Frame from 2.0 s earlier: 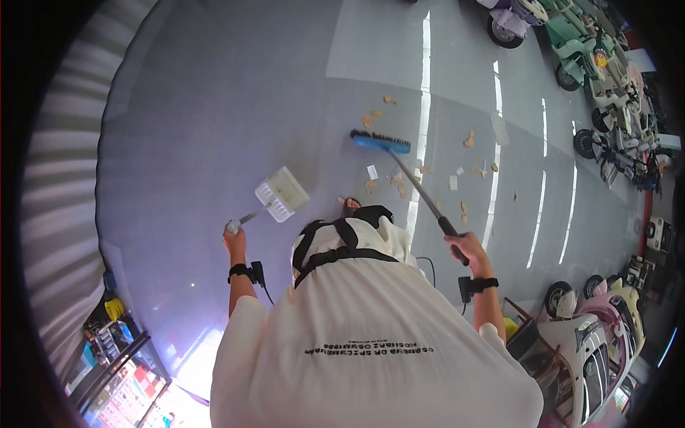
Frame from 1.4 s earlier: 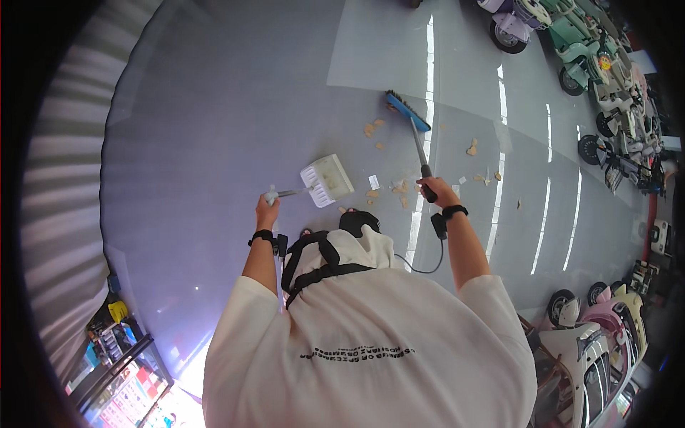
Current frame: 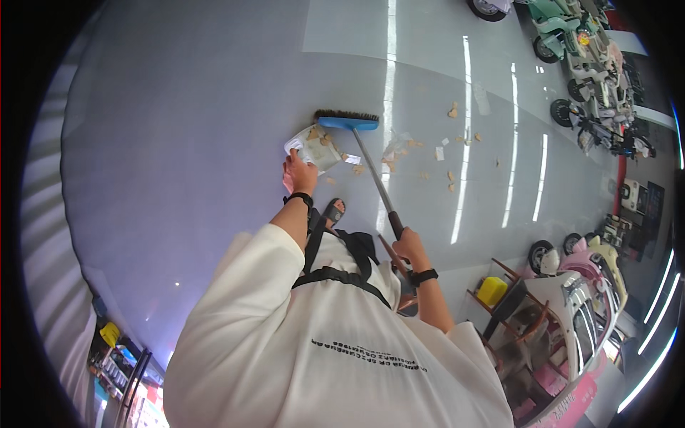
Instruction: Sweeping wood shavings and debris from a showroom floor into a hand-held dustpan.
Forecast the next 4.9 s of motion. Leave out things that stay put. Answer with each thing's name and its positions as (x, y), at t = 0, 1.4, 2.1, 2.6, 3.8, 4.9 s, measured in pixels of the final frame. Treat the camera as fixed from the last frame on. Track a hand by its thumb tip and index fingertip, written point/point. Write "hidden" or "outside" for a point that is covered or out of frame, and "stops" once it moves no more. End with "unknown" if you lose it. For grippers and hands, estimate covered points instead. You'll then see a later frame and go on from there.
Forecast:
blue broom with long handle: (349, 122) (429, 204) (392, 192) (393, 198) (411, 158) (364, 178)
white long-handled dustpan: (314, 150) (349, 148) (331, 151) (324, 162) (312, 159) (315, 160)
clear plastic wrapper: (398, 148) hidden (397, 168) (390, 164) (408, 123) (343, 153)
left hand: (308, 163)/(297, 151) (335, 147)/(328, 136) (314, 136)/(311, 123) (297, 152)/(304, 142) (286, 162)/(291, 149) (288, 162)/(294, 149)
right hand: (398, 240)/(403, 239) (391, 294)/(398, 290) (386, 310)/(387, 307) (365, 282)/(367, 280) (416, 222)/(416, 224) (370, 299)/(379, 290)

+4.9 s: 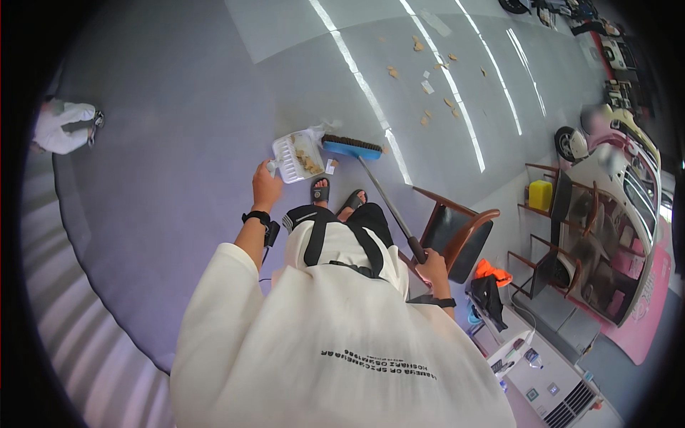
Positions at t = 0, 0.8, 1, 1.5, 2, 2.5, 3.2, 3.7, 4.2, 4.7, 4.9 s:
blue broom with long handle: (353, 149) (402, 175) (403, 159) (374, 107) (369, 156) (368, 169) (307, 144) (323, 77) (321, 86) (356, 139) (339, 149)
white long-handled dustpan: (298, 157) (301, 160) (300, 160) (297, 160) (298, 157) (297, 157) (289, 160) stops
clear plastic wrapper: (316, 132) (361, 128) (361, 128) (361, 128) (329, 132) (344, 129) (316, 93) (292, 84) (296, 78) (324, 136) (325, 135)
left hand: (273, 174)/(271, 159) (261, 163)/(267, 149) (259, 167)/(263, 152) (261, 172)/(265, 157) (263, 172)/(265, 156) (266, 168)/(269, 153) (269, 170)/(269, 156) (265, 175)/(266, 161) (261, 175)/(263, 161) (264, 168)/(262, 156) (262, 164)/(260, 154)
right hand: (422, 262)/(427, 249) (413, 282)/(415, 282) (416, 261)/(417, 264) (390, 202)/(394, 199) (420, 271)/(425, 266) (398, 285)/(401, 284) (409, 234)/(404, 239) (378, 132)/(382, 136) (403, 167)/(406, 162) (410, 259)/(415, 252) (408, 264)/(411, 256)

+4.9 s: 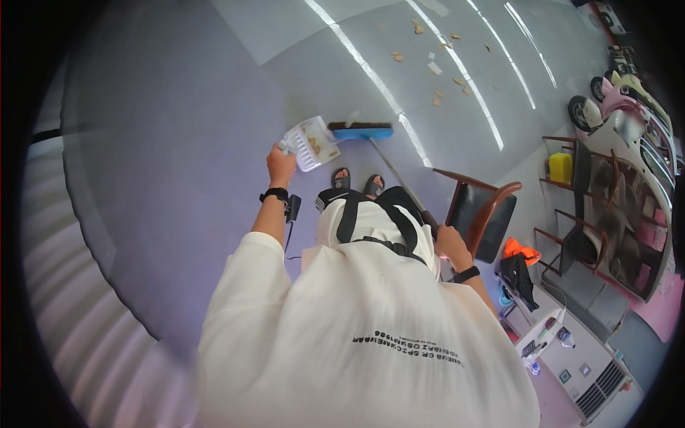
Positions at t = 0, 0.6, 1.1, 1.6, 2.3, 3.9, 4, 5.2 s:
blue broom with long handle: (363, 133) (350, 125) (355, 116) (363, 95) (352, 39) (340, 88) (339, 88) (342, 106)
white long-handled dustpan: (311, 143) (305, 145) (310, 138) (320, 130) (326, 123) (309, 117) (308, 117) (303, 120)
clear plastic wrapper: (349, 119) (306, 130) hidden hidden hidden hidden hidden hidden
left hand: (289, 152)/(287, 143) (287, 158)/(283, 147) (286, 157)/(280, 144) (277, 162)/(270, 159) (285, 155)/(277, 156) (292, 160)/(290, 150) (292, 162)/(291, 151) (295, 152)/(294, 144)
right hand: (439, 241)/(442, 233) (454, 228)/(461, 230) (441, 214)/(446, 206) (465, 191)/(470, 186) (413, 112)/(416, 106) (453, 166)/(455, 157) (454, 167)/(457, 158) (447, 190)/(450, 179)

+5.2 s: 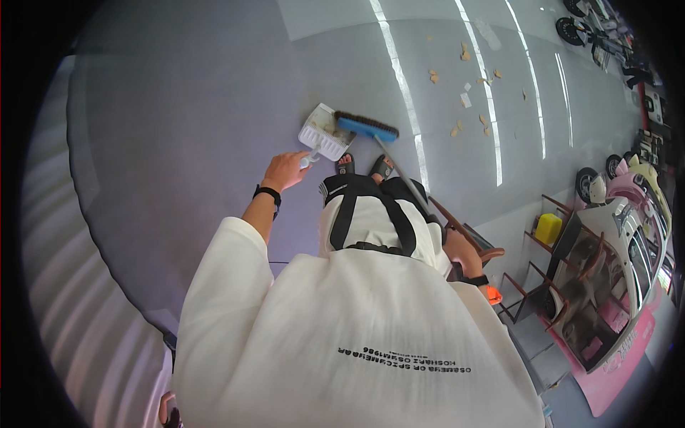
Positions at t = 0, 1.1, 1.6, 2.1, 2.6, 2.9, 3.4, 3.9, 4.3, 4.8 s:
blue broom with long handle: (368, 128) (511, 146) (509, 145) (480, 131) (472, 86) (499, 80) (472, 78) (463, 100) (480, 111) (466, 107)
white long-handled dustpan: (325, 133) (390, 117) (422, 95) (436, 85) (431, 79) (429, 80) (432, 89) (434, 90) (436, 90) (434, 84)
left hand: (308, 165)/(309, 155) (342, 139)/(349, 130) (392, 100)/(395, 92) (416, 91)/(420, 87) (417, 82)/(420, 77) (416, 92)/(421, 89) (410, 90)/(414, 86) (411, 87)/(415, 82) (414, 86)/(416, 80) (418, 90)/(421, 86)
right hand: (441, 245)/(447, 234) (510, 227)/(510, 232) (466, 194)/(465, 198) (434, 215)/(434, 218) (491, 201)/(491, 204) (503, 171)/(502, 176) (472, 191)/(477, 184) (484, 232)/(482, 224) (474, 222)/(478, 214) (451, 218)/(458, 218)

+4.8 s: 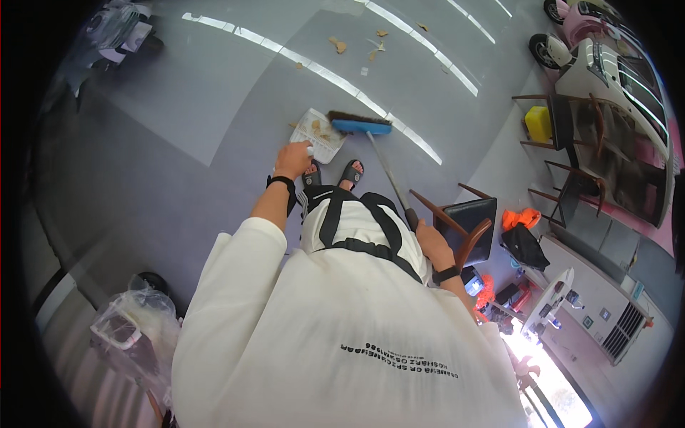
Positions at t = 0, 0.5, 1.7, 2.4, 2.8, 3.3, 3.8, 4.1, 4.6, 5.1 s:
blue broom with long handle: (362, 125) (346, 136) (324, 140) (289, 162) (298, 150) (308, 85) (293, 36) (286, 65) (292, 114) (297, 114)
white long-handled dustpan: (318, 136) (312, 144) (260, 180) (269, 182) (260, 187) (251, 172) (256, 149) (261, 143) (270, 140) (269, 144)
clear plastic sheet: (345, 7) (345, 7) (345, 7) (345, 7) (345, 7) (345, 7) (283, 40) (280, 52) (288, 95) (280, 119)
left hand: (310, 157)/(310, 148) (311, 168)/(311, 158) (238, 204)/(234, 195) (263, 192)/(257, 188) (257, 193)/(251, 195) (254, 188)/(247, 184) (260, 173)/(255, 168) (260, 170)/(255, 166) (259, 167)/(254, 163) (251, 165)/(247, 159)
right hand: (413, 237)/(423, 228) (420, 259)/(426, 246) (367, 228)/(376, 219) (381, 270)/(384, 263) (398, 237)/(402, 236) (425, 135)/(428, 139) (365, 72)/(370, 75) (373, 135)/(375, 135) (384, 210)/(390, 199) (361, 229)/(368, 226)

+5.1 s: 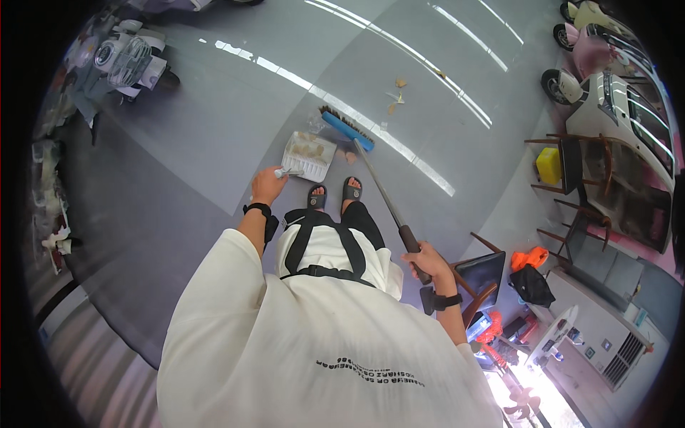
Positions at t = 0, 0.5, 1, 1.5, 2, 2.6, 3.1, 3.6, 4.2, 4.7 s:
blue broom with long handle: (349, 129) (336, 145) (368, 134) (396, 180) (363, 159) (378, 134) (336, 145) (362, 117) (414, 136) (437, 123)
white long-handled dustpan: (308, 156) (299, 163) (301, 166) (291, 171) (311, 162) (312, 155) (311, 156) (316, 158) (332, 148) (351, 141)
clear plastic sheet: (330, 132) (310, 150) hidden hidden hidden hidden hidden hidden hidden hidden
left hand: (287, 176)/(282, 168) (288, 172)/(284, 163) (273, 167)/(269, 161) (247, 179)/(249, 170) (287, 171)/(291, 163) (297, 165)/(300, 155) (300, 166)/(303, 157) (302, 166)/(305, 155) (312, 158)/(313, 148) (313, 167)/(315, 158)
right hand: (402, 256)/(408, 254) (387, 261)/(394, 252) (367, 280)/(376, 278) (364, 282)/(364, 282) (367, 266)/(364, 268) (375, 249)/(376, 251) (357, 246)/(360, 251) (395, 248)/(398, 246) (404, 250)/(414, 247) (458, 235)/(457, 237)

